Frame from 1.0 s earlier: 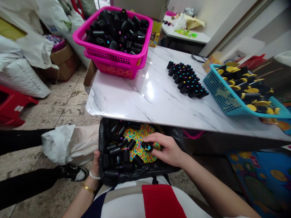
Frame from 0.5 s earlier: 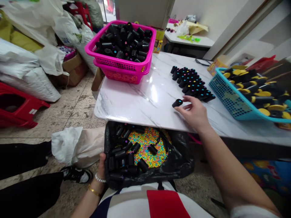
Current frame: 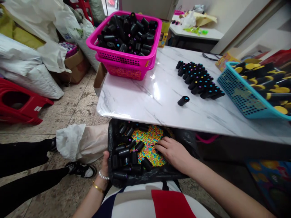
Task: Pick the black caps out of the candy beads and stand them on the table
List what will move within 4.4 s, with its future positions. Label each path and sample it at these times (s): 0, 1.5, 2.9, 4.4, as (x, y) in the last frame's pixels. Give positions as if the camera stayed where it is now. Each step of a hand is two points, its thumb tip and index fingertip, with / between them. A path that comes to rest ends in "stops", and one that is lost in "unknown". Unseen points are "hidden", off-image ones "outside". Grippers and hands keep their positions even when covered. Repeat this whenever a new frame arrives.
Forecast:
black cap: (159, 147) (191, 103) stops
black cap: (147, 164) (147, 164) (161, 147) (194, 108)
right hand: (159, 152)/(154, 148) (189, 108)/(195, 102) (165, 149)/(159, 144) (158, 142)/(152, 136)

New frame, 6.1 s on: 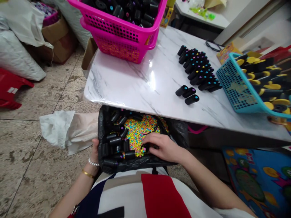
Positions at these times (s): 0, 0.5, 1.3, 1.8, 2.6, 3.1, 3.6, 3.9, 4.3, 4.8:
black cap: (147, 146) (178, 127) (197, 96) stops
black cap: hidden hidden (137, 117) (135, 124) (146, 134) (197, 114) (198, 102) stops
black cap: hidden hidden hidden hidden hidden hidden hidden hidden (125, 137) (137, 136)
right hand: (148, 148)/(142, 145) (174, 132)/(175, 123) (163, 132)/(159, 129) (138, 125)/(134, 120) (148, 139)/(145, 130) (193, 119)/(196, 113) (193, 117)/(197, 112) (134, 136)/(128, 130) (129, 140)/(125, 134) (145, 144)/(140, 140)

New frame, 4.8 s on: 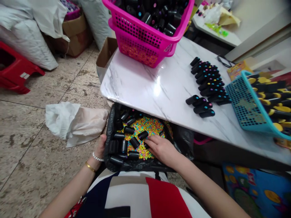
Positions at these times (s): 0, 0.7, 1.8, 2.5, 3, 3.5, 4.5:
black cap: (145, 138) (165, 140) (195, 113) stops
black cap: (143, 135) (143, 135) hidden (149, 140) (177, 137) (205, 117) (202, 117)
black cap: (135, 143) (135, 143) (135, 143) (135, 143) (135, 143) (135, 143) (146, 141)
right hand: (150, 147)/(145, 142) (164, 143)/(163, 134) (149, 139)/(142, 133) (150, 142)/(144, 137) (180, 143)/(183, 134) (210, 126)/(209, 132) (148, 138)/(145, 133)

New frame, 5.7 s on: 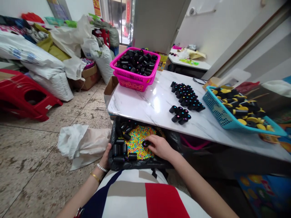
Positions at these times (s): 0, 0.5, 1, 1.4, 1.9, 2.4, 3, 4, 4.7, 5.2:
black cap: (146, 144) (148, 145) (189, 127) (190, 121) (190, 121) (190, 121) (190, 121) (190, 121) (188, 121) hidden
black cap: (132, 157) (132, 157) (132, 157) (132, 157) (132, 155) (145, 147) (148, 142) (200, 122) (194, 119) hidden
left hand: (112, 143)/(122, 144) (112, 143)/(121, 143) (113, 146)/(120, 146) (113, 145)/(120, 146) (113, 144)/(122, 144) (113, 145)/(121, 144) (111, 143)/(122, 145) (139, 128)/(135, 115) (181, 125)/(173, 103) (192, 122)/(179, 101)
right hand: (150, 146)/(145, 142) (148, 149)/(146, 142) (185, 130)/(190, 127) (191, 125)/(196, 123) (134, 156)/(129, 152) (146, 150)/(141, 146) (149, 146)/(147, 139) (198, 124)/(200, 121) (184, 126)/(196, 115) (194, 122)/(208, 117)

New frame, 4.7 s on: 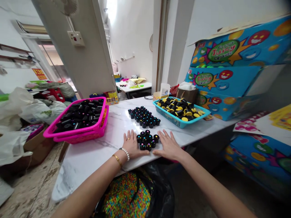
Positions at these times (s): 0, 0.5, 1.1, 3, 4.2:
left hand: (150, 153)/(134, 132) (157, 142)/(139, 127) (155, 138)/(143, 129) outside outside
right hand: (152, 151)/(157, 132) (159, 141)/(166, 127) (161, 139)/(166, 127) outside/(93, 213) (120, 211)/(112, 211)

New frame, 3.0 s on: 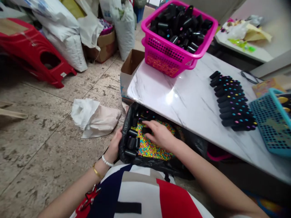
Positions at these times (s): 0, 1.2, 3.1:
black cap: (146, 130) (152, 138) (203, 109)
black cap: hidden (144, 124) (148, 131)
left hand: (122, 131)/(128, 127) (125, 128)/(136, 133) (125, 128)/(137, 131)
right hand: (146, 133)/(142, 123) (156, 138)/(150, 133) (151, 131)/(146, 125)

